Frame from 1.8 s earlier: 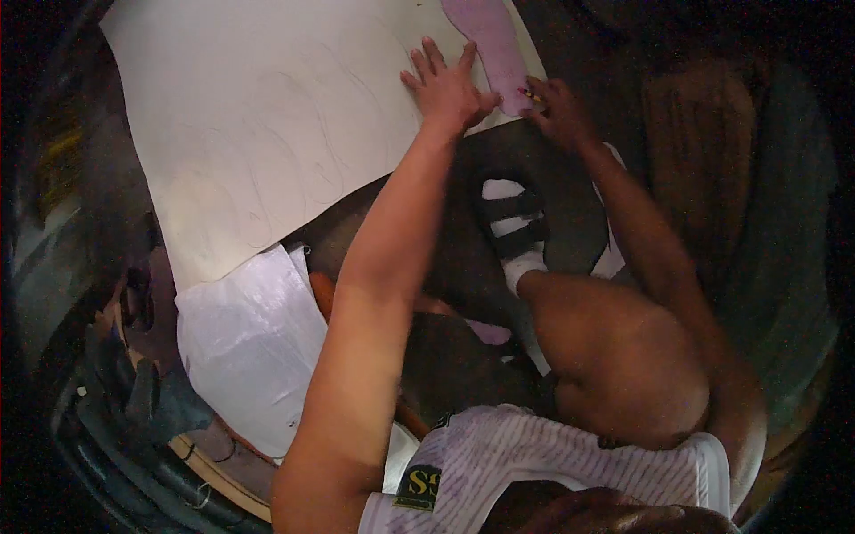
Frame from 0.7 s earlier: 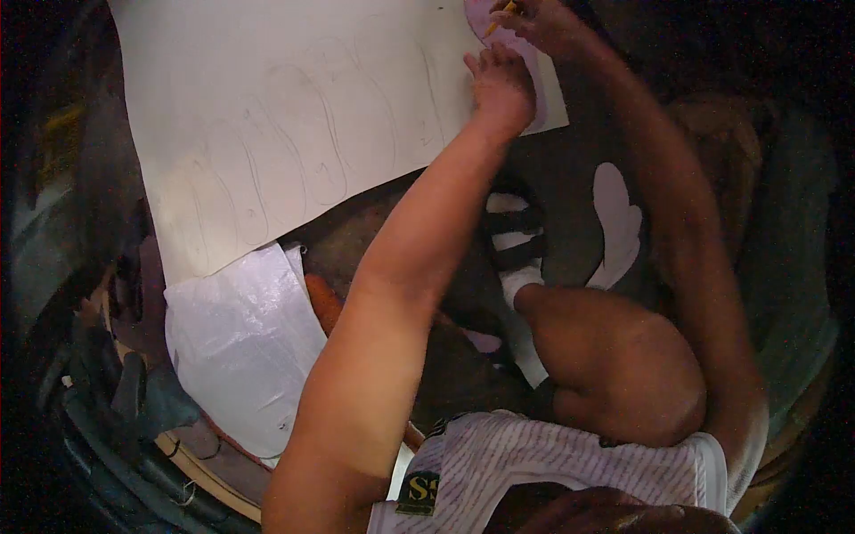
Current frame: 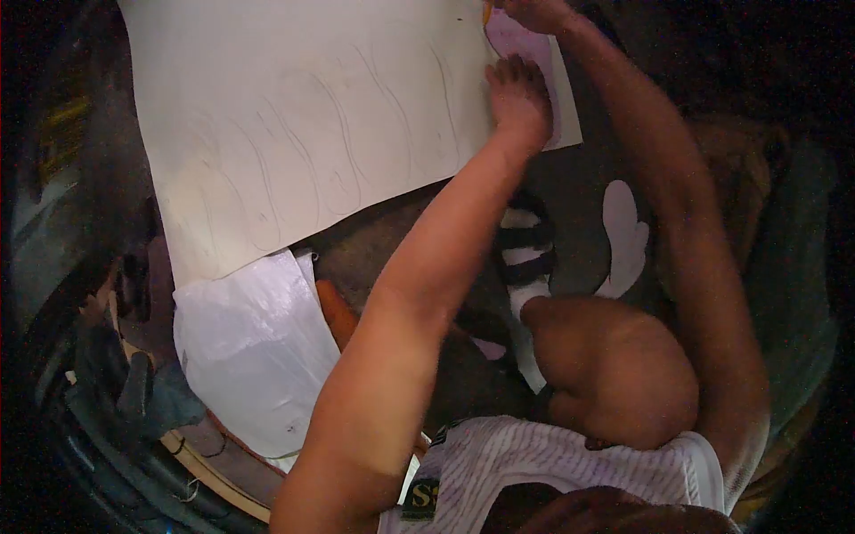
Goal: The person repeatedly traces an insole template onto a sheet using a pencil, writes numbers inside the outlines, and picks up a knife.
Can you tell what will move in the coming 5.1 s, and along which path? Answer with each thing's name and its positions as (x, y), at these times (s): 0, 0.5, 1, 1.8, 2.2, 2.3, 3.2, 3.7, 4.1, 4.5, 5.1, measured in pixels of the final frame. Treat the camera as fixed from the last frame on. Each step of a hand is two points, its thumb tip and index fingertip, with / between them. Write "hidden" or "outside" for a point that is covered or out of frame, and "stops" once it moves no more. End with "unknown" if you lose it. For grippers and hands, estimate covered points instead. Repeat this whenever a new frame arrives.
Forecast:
pink insole template: (530, 57) (522, 49) (526, 49) (526, 51) (530, 51) (528, 52) (527, 54) (530, 56) (529, 56) (530, 56) (534, 75)
yellow pencil: (488, 11) (527, 17) (566, 27) (505, 108) (506, 102) (505, 99) (541, 158) (568, 147) (571, 129) (564, 47) (625, 66)
left hand: (535, 96)/(527, 62) (534, 95)/(525, 62) (534, 105)/(528, 64) (547, 98)/(535, 78) (545, 97)/(535, 77) (547, 98)/(536, 78) (533, 102)/(530, 82) (531, 102)/(529, 86) (535, 105)/(532, 81) (538, 104)/(532, 79) (538, 109)/(496, 59)
right hand: outside outside (558, 29)/(557, 21) (508, 166)/(505, 141) (490, 111)/(504, 79) (490, 116)/(505, 82) (556, 181)/(546, 155) (583, 151)/(571, 143) (582, 114)/(576, 120) (571, 56)/(570, 57) (637, 71)/(629, 60)

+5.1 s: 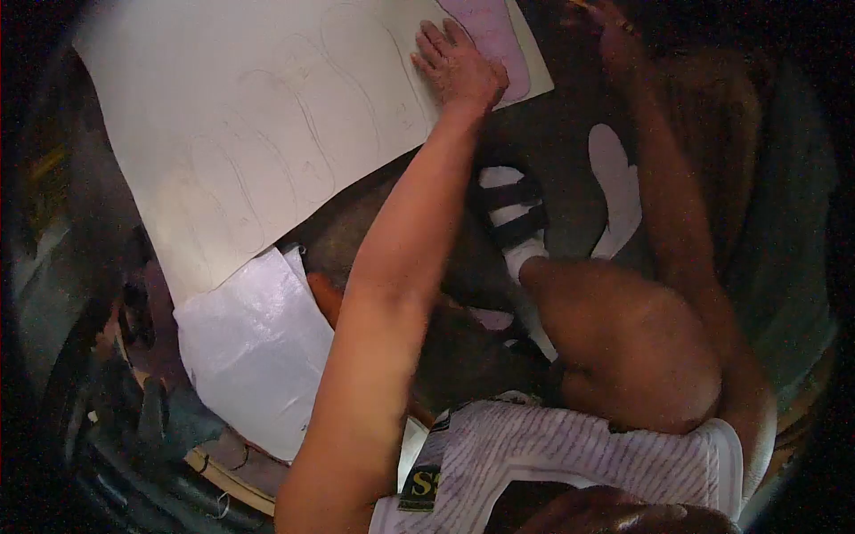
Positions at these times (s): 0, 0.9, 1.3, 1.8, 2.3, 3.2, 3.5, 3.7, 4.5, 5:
pink insole template: (492, 29) (483, 25) (472, 22) (413, 23) (299, 115) stops
yellow pencil: (588, 7) (538, 86) (554, 84) (547, 74) (471, 25) (442, 12) (441, 15) (439, 9) (552, 106) (534, 101)
left hand: (502, 63)/(449, 20) (516, 83)/(475, 47) (500, 97)/(455, 55) (397, 94)/(390, 83) (312, 169)/(306, 170) (318, 169)/(307, 167) (318, 170)/(307, 168) (318, 169)/(306, 167) stops
right hand: (600, 9)/(590, 0) (519, 79)/(519, 63) (539, 73)/(540, 55) (530, 61)/(520, 53) (445, 21)/(454, 16) (418, 6)/(433, 0) (423, 9)/(434, 5) (420, 3)/outside (519, 87)/(531, 84) (509, 86)/(520, 84)

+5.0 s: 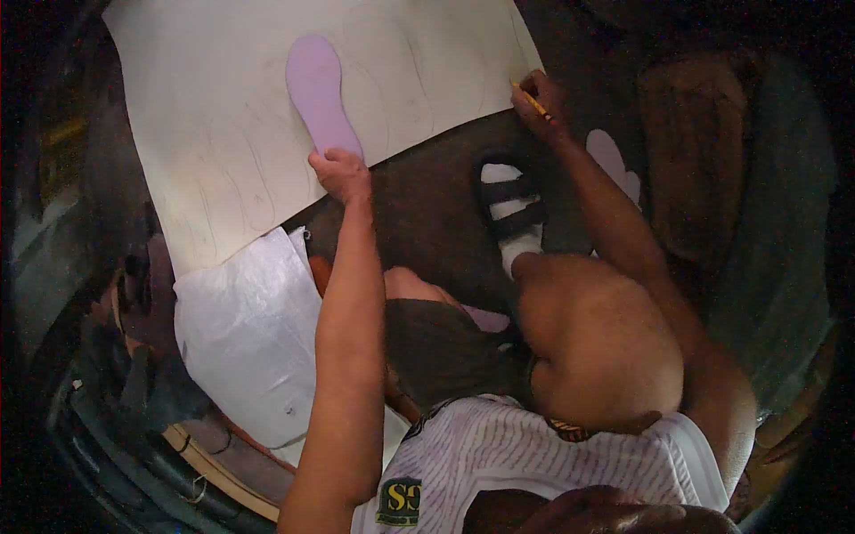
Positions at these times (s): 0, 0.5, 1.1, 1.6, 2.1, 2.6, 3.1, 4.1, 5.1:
pink insole template: (321, 101) (320, 101) (321, 102) (315, 139) (394, 111) (507, 94) (533, 76) (540, 105) (547, 131)
yellow pencil: (533, 103) (535, 99) (573, 75) (561, 76) (485, 108) (552, 94) (561, 84) (556, 106) (555, 138)
large white sheet: (307, 87) (307, 87) (307, 87) (307, 87) (307, 87) (299, 101) (287, 96) (217, 44) (192, 3)
left hand: (326, 150)/(317, 150) (327, 150)/(316, 150) (327, 149)/(316, 150) (330, 186)/(331, 183) (402, 174)/(405, 167) (344, 169)/(349, 170) (320, 167)/(324, 164) (294, 181)/(296, 181) (414, 160)/(414, 189)
right hand: (510, 88)/(521, 88) (512, 81)/(522, 83) (556, 63)/(560, 63) (549, 88)/(563, 79) (476, 129)/(480, 122) (529, 123)/(528, 106) (549, 107)/(548, 94) (547, 112)/(551, 120) (552, 138)/(561, 144)

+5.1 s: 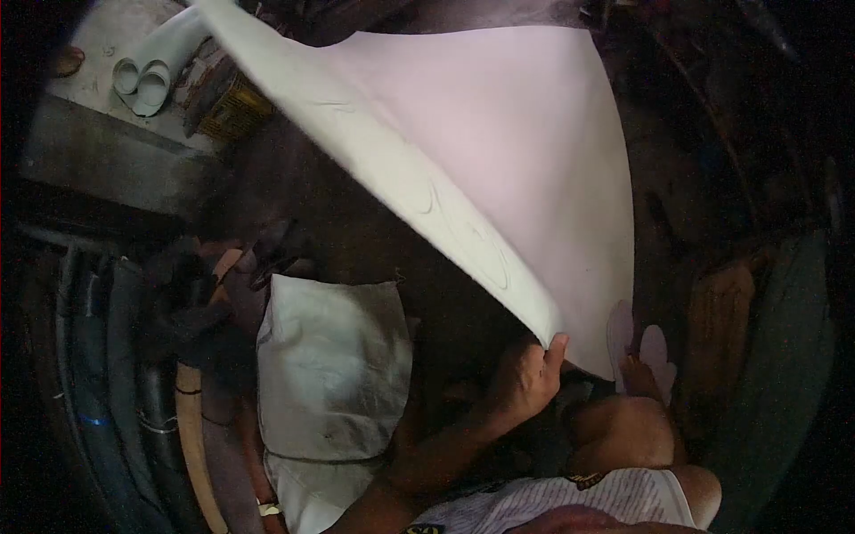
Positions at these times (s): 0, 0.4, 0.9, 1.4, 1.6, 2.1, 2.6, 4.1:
pink insole template: (620, 340) (617, 335) (603, 292) (616, 302) stops
yellow pencil: (624, 347) (620, 328) (613, 301) (642, 271) (650, 277) (650, 277) hidden hidden
large white sheet: (474, 167) (430, 146) (445, 164) (460, 193) (441, 223) (443, 204) (405, 225) (424, 182)
dark-handled knife: hidden hidden (666, 221) (666, 221) (666, 221) (640, 193) (552, 206) (576, 130)
left hand: (560, 337)/(549, 351) (552, 333)/(538, 325) (385, 259)/(367, 257) (467, 319)/(453, 312) (466, 318)/(457, 316) (451, 296)/(439, 287) (383, 321)/(371, 302) (397, 353)/(383, 329)
right hand: (622, 346)/(627, 352) (596, 335)/(603, 338) (616, 300)/(619, 306) (643, 271)/(651, 262) (653, 240)/(658, 226) (639, 205)/(644, 186) (554, 214)/(545, 197) (574, 145)/(582, 123)

